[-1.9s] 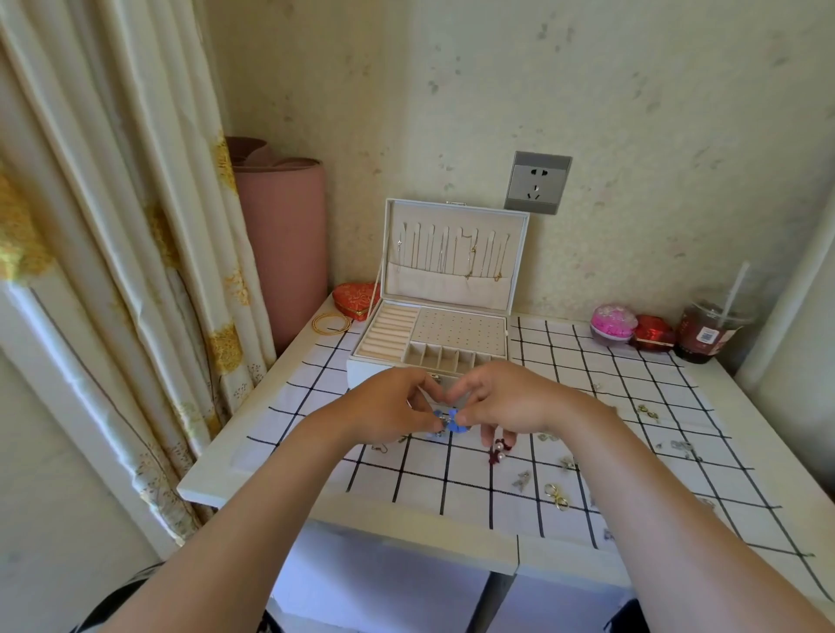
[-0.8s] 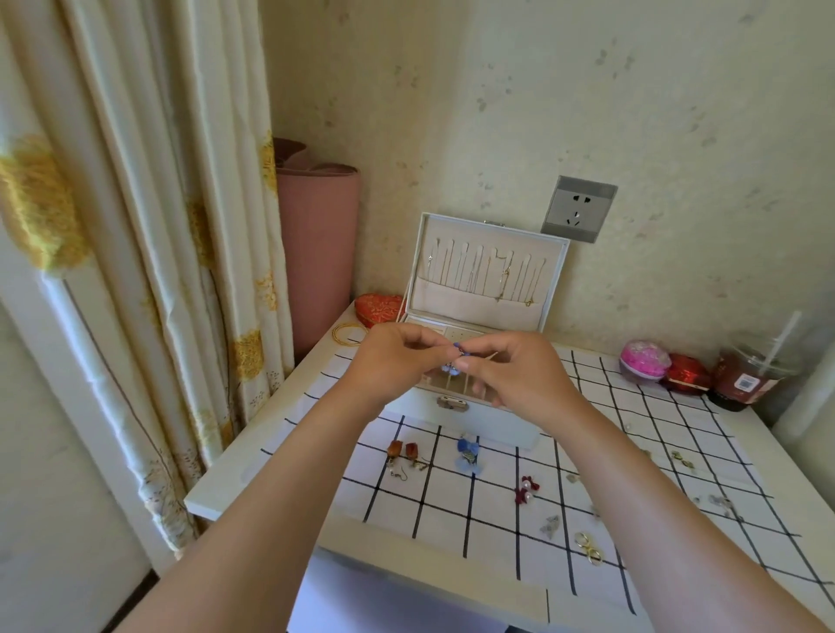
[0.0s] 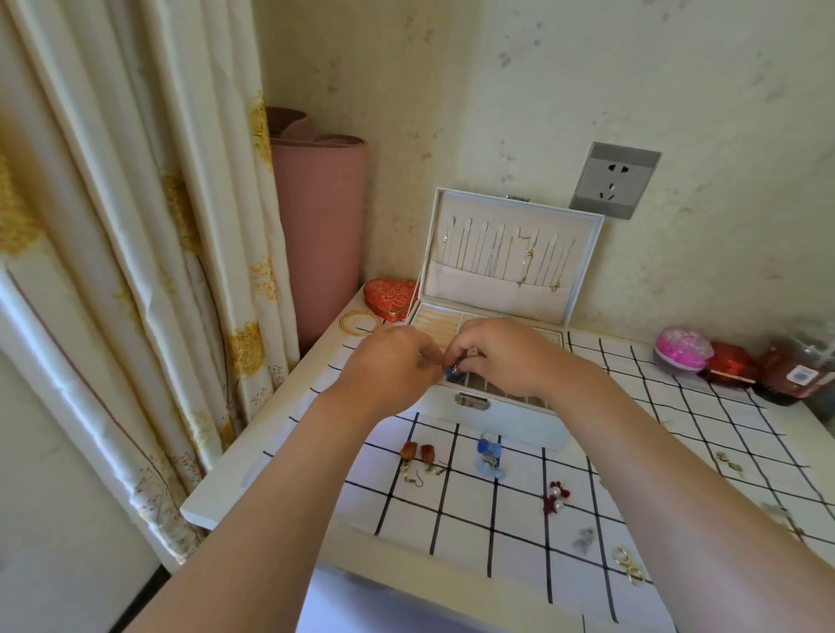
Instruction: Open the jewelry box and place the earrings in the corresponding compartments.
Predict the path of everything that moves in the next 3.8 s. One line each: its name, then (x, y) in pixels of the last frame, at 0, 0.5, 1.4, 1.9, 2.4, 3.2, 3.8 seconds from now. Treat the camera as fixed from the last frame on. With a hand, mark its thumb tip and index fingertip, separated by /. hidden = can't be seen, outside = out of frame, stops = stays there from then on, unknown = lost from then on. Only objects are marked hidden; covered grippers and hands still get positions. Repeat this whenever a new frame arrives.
blue flower earring: (489, 453) (489, 453) (484, 446) (482, 425) (481, 376) (470, 332) (464, 350)
left hand: (444, 364)/(443, 354) (450, 368)/(456, 354) (474, 436)/(482, 430) (481, 400)/(473, 440) (489, 385)/(503, 388) (466, 337)/(467, 329) (458, 374)/(463, 366)
right hand: (454, 368)/(440, 367) (471, 352)/(460, 358) (485, 462)/(478, 448) (486, 429)/(484, 427) (495, 389)/(491, 375) (473, 339)/(465, 319) (466, 351)/(461, 339)

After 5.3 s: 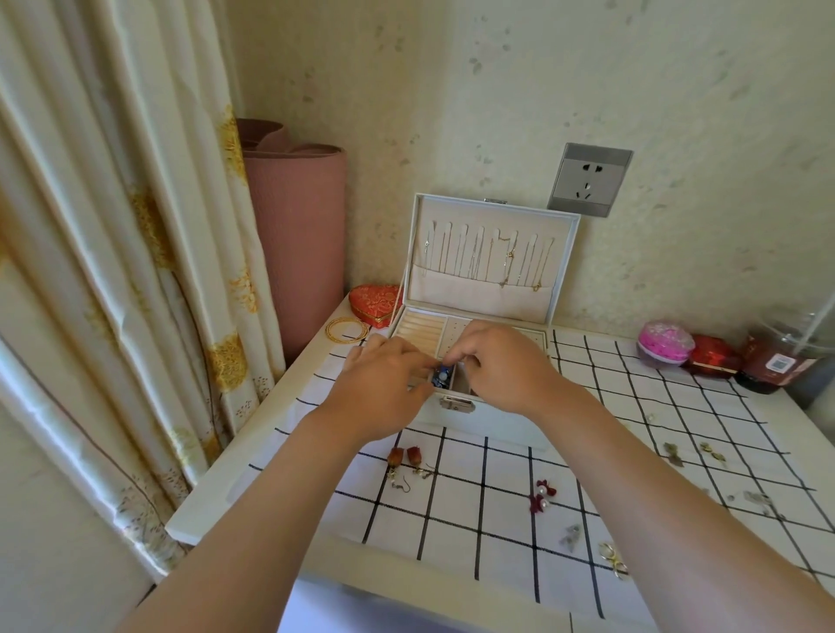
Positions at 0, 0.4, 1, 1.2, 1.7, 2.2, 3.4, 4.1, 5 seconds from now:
amber rose drop earring: (395, 458) (395, 458) (395, 458) (396, 467) (437, 353) (459, 376) hidden (462, 383) (461, 384)
dark red rose drop earring: (415, 457) (415, 457) (415, 456) (416, 450) (484, 344) (481, 333) hidden (464, 374) (463, 375)
left hand: (433, 373)/(443, 351) (436, 379)/(444, 350) (402, 459)/(409, 439) (401, 467)/(400, 449) (438, 362)/(444, 342) (458, 379)/(463, 365) (462, 373)/(474, 365) (444, 362)/(459, 364) (546, 502)/(539, 482)
right hand: (468, 359)/(439, 366) (474, 369)/(437, 363) (415, 451)/(410, 431) (404, 459)/(409, 451) (477, 350)/(477, 331) (474, 334)/(477, 322) (482, 365)/(460, 368) (486, 360)/(458, 364) (560, 481)/(532, 479)

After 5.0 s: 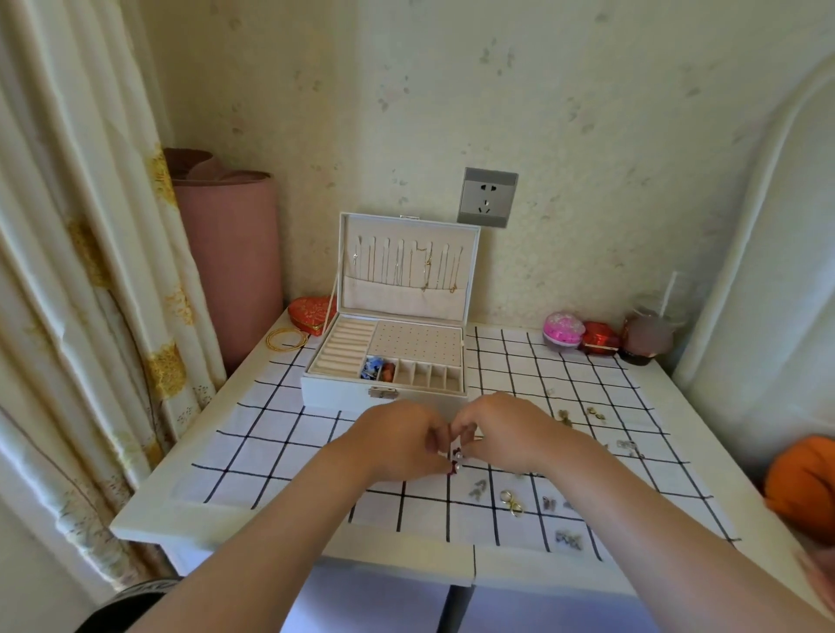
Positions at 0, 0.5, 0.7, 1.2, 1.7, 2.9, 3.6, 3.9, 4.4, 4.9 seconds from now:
red bow pearl earring: (458, 454) (448, 411) (444, 394) (435, 350) hidden (377, 344) stops
red bow pearl earring: (454, 466) (444, 419) (440, 401) (430, 356) hidden (357, 322) (375, 318) (382, 343) stops
left hand: (454, 462)/(450, 448) (454, 456)/(460, 451) (444, 433)/(448, 437) (426, 355)/(434, 359) (400, 332)/(405, 344) (352, 314)/(356, 306) (367, 315)/(375, 317) (367, 344)/(377, 335) (364, 341)/(375, 329) (368, 343)/(381, 328)
right hand: (467, 445)/(445, 447) (461, 445)/(458, 452) (453, 417)/(443, 415) (442, 349)/(436, 344) (406, 334)/(402, 328) (379, 339)/(369, 338) (376, 319)/(371, 312) (387, 342)/(384, 342) stops

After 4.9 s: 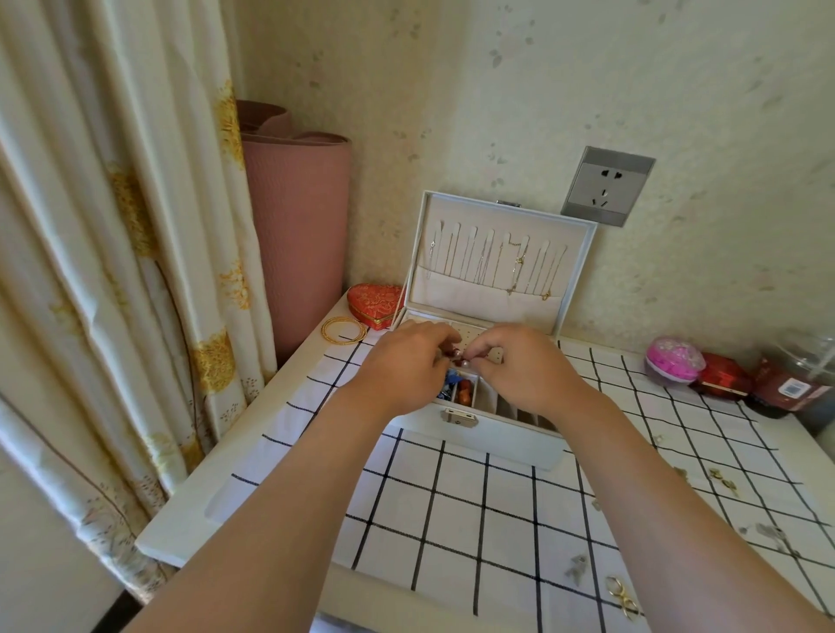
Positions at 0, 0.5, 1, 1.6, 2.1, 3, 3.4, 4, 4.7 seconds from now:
silver stud earring: (579, 563) (579, 563) (579, 563) (575, 499) (572, 446) (534, 343) (506, 310) (459, 336) (458, 340)
silver stud earring: (573, 573) (573, 573) (573, 573) (570, 503) (567, 446) (527, 338) hidden hidden (450, 307)
left hand: (444, 352)/(460, 335) (470, 365)/(478, 348) (585, 570)/(570, 543) (578, 561)/(579, 554) (567, 444)/(567, 438) (527, 332)/(535, 345) (486, 297)/(483, 302) (435, 298)/(438, 307) (443, 300)/(448, 304)
right hand: (471, 358)/(459, 357) (512, 374)/(499, 367) (588, 546)/(570, 527) (576, 544)/(576, 544) (580, 445)/(567, 460) (537, 342)/(535, 328) (509, 305)/(506, 298) (461, 331)/(455, 333) (462, 314)/(455, 303)

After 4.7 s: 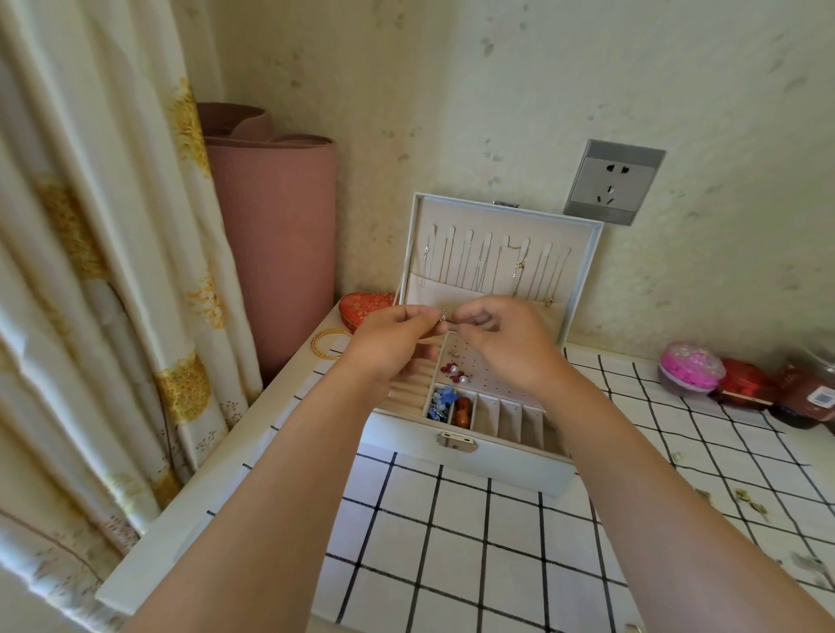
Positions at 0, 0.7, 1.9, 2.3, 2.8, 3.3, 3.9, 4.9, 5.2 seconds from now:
silver stud earring: (445, 318) (459, 321) hidden (463, 360) stops
small gold stud earring: (629, 540) (629, 540) (629, 540) (629, 540) hidden hidden (616, 471) (483, 341) (462, 332)
small gold stud earring: (614, 537) (614, 537) (614, 537) (614, 537) hidden hidden (608, 470) hidden hidden
left hand: (436, 312)/(442, 316) (448, 310)/(459, 318) (474, 361)/(476, 333) (583, 471)/(586, 474) (627, 533)/(630, 521) (615, 533)/(617, 535) (610, 463)/(610, 469) (451, 316)/(453, 319) (437, 309)/(433, 316)
right hand: (458, 326)/(450, 314) (465, 321)/(459, 314) (503, 354)/(485, 350) (605, 484)/(586, 480) (641, 542)/(628, 533) (641, 544)/(625, 539) (611, 470)/(612, 444) (482, 339)/(482, 329) (461, 331)/(461, 332)

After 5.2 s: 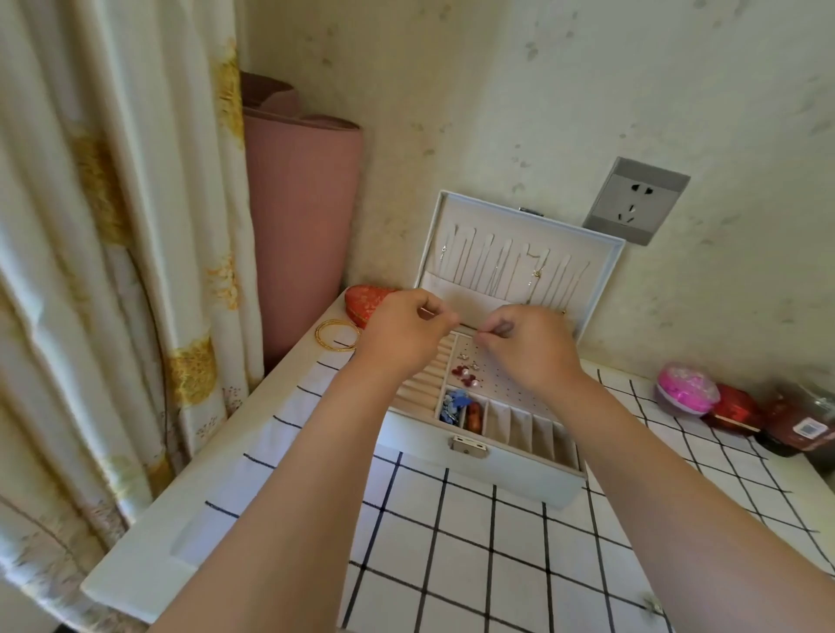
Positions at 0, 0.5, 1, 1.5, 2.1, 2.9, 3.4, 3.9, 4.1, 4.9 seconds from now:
small gold stud earring: hidden hidden (480, 302) (482, 314) (476, 344) hidden hidden (495, 358) stops
tiny pair of stud earrings: hidden hidden hidden hidden hidden hidden (626, 504) (626, 504) (623, 501) (638, 442)
left hand: (457, 310)/(452, 317) (452, 314)/(451, 319) (475, 297)/(479, 302) (474, 306)/(482, 311) (469, 350)/(468, 334) (478, 359)/(472, 332) (594, 417)/(595, 393) (641, 503)/(627, 489) (649, 507)/(620, 502) (666, 453)/(665, 450)
right hand: (474, 334)/(474, 335) (464, 340)/(462, 343) (482, 322)/(481, 301) (487, 315)/(483, 308) (481, 341)/(478, 342) (502, 357)/(478, 343) (633, 414)/(607, 397) (670, 519)/(646, 496) (659, 515)/(641, 502) (678, 454)/(660, 442)

